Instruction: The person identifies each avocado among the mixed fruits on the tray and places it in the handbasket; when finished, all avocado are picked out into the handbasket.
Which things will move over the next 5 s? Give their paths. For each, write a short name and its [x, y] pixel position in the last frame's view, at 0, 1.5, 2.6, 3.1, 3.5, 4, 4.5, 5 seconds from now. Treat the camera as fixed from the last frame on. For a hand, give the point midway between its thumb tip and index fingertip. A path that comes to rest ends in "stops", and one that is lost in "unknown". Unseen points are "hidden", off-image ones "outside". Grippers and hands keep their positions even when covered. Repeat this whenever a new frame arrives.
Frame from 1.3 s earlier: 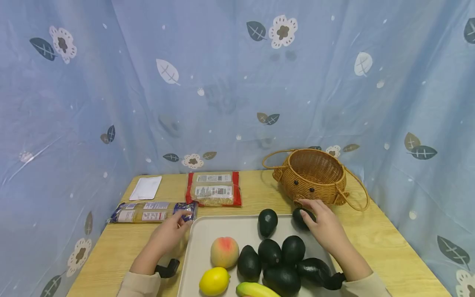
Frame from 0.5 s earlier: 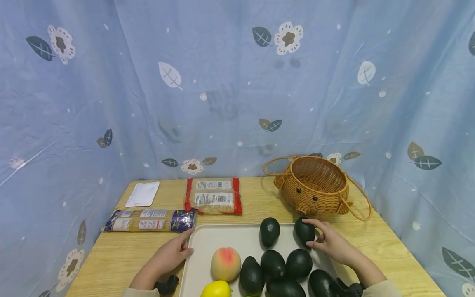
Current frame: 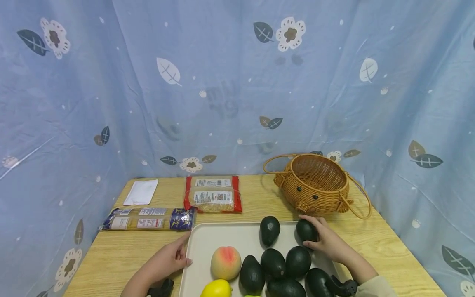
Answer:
dark green avocado: [307, 232] [320, 175] [304, 175] stops
dark green avocado: [320, 283] [320, 283] [320, 283] [326, 285] [325, 286] [322, 234] [324, 178] [313, 179]
right hand: [303, 232] [320, 170] [315, 269] [318, 279] [314, 280] [316, 231] [322, 172] [325, 171]

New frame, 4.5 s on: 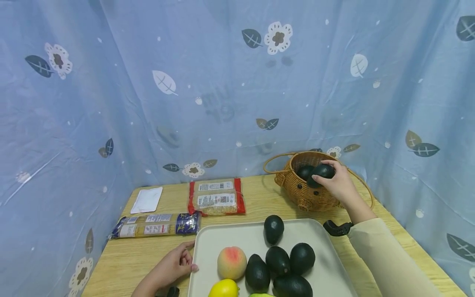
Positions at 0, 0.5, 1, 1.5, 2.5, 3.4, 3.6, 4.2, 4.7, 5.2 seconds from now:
dark green avocado: [321, 174] [311, 175] [311, 175] [311, 175] [311, 175] hidden hidden hidden hidden hidden
dark green avocado: [302, 258] [302, 258] [302, 258] [300, 258] [320, 185] [311, 175] [311, 175] [313, 177] [313, 177] hidden
dark green avocado: [274, 229] [274, 229] [274, 229] [274, 229] [274, 229] [274, 229] [274, 229] [274, 229] [271, 230] [292, 188]
right hand: [320, 168] [323, 167] [303, 223] [292, 253] [319, 179] [311, 173] [297, 182] [269, 218] [267, 226] [289, 183]

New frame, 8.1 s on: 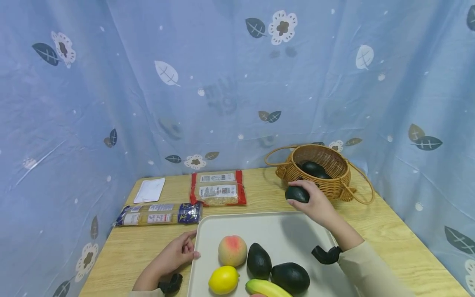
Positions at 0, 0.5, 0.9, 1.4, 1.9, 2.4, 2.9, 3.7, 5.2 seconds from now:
dark green avocado: [298, 195] [314, 166] [319, 164] [310, 167] [310, 167] [310, 167] [310, 167] [310, 167] hidden
dark green avocado: [290, 277] [290, 277] [290, 277] [290, 277] [290, 277] [291, 277] [292, 274] [302, 212] [311, 169]
right hand: [290, 193] [312, 162] [319, 159] [307, 172] [282, 239] [289, 278] [287, 275] [296, 209] [311, 174]

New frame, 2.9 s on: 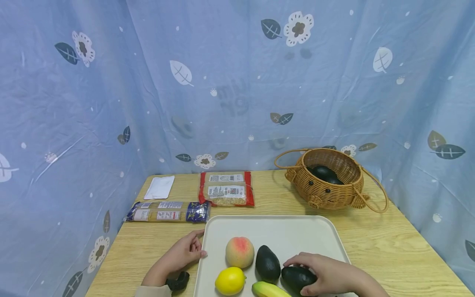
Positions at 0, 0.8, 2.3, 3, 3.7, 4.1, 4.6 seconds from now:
dark green avocado: [299, 280] [311, 217] [322, 174] stops
dark green avocado: [268, 263] [268, 263] [268, 263] [268, 263] [270, 262] [280, 237] [317, 187]
right hand: [294, 281] [306, 214] [322, 179] [269, 249] [264, 267] [275, 241] [315, 184]

